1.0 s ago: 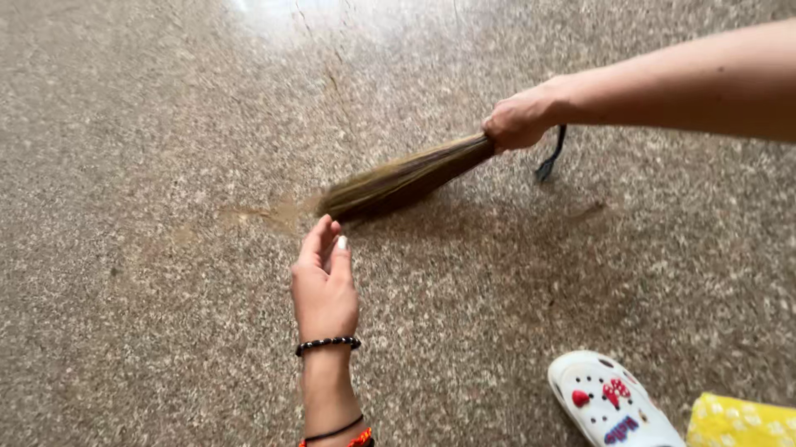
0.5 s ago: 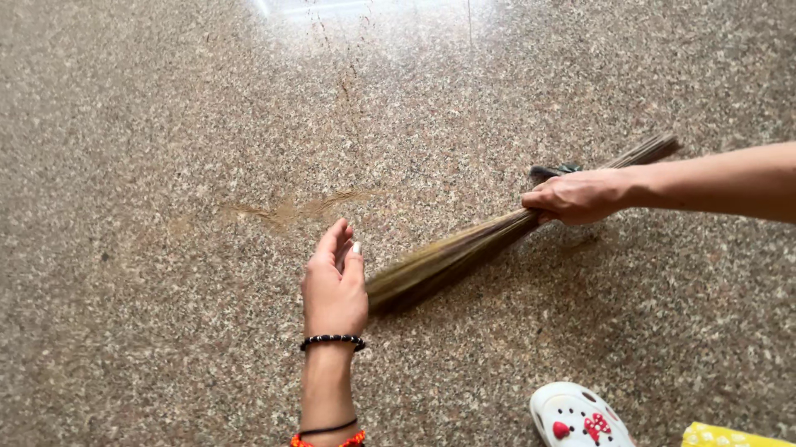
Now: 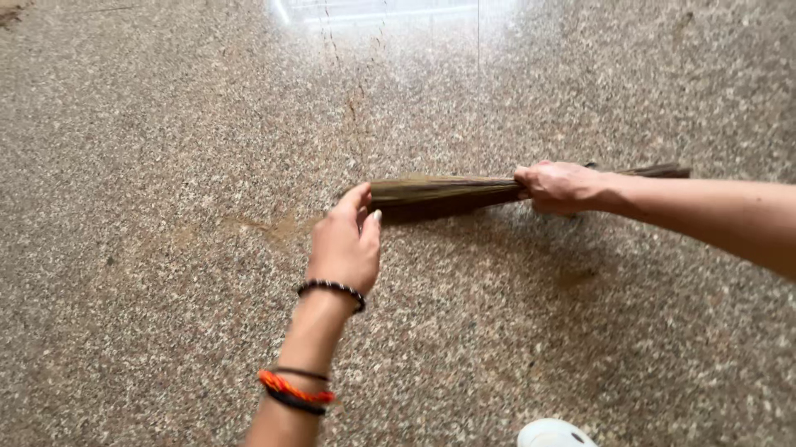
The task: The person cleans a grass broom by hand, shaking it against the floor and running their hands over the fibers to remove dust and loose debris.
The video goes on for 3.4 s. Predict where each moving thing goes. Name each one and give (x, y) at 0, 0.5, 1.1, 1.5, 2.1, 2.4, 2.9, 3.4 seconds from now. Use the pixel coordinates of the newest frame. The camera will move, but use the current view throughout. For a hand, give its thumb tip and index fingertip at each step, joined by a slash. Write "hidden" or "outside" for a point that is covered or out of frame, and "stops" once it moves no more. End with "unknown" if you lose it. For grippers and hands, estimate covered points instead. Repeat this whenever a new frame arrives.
brown grass hand broom: (510, 190) (503, 212) (499, 164) (475, 149) (471, 207) (471, 254) (470, 258) (462, 233)
left hand: (372, 216)/(367, 190) (364, 199)/(369, 182) (435, 165)/(431, 179) (474, 120)/(455, 124) (486, 211)/(487, 191) (477, 260)/(495, 251) (479, 267)/(496, 258) (472, 236)/(487, 236)
right hand: (521, 178)/(526, 187) (510, 204)/(523, 213) (511, 176)/(516, 189) (466, 151)/(462, 169) (610, 178)/(621, 181) (626, 225)/(635, 229) (616, 231)/(632, 241) (659, 224)/(676, 237)

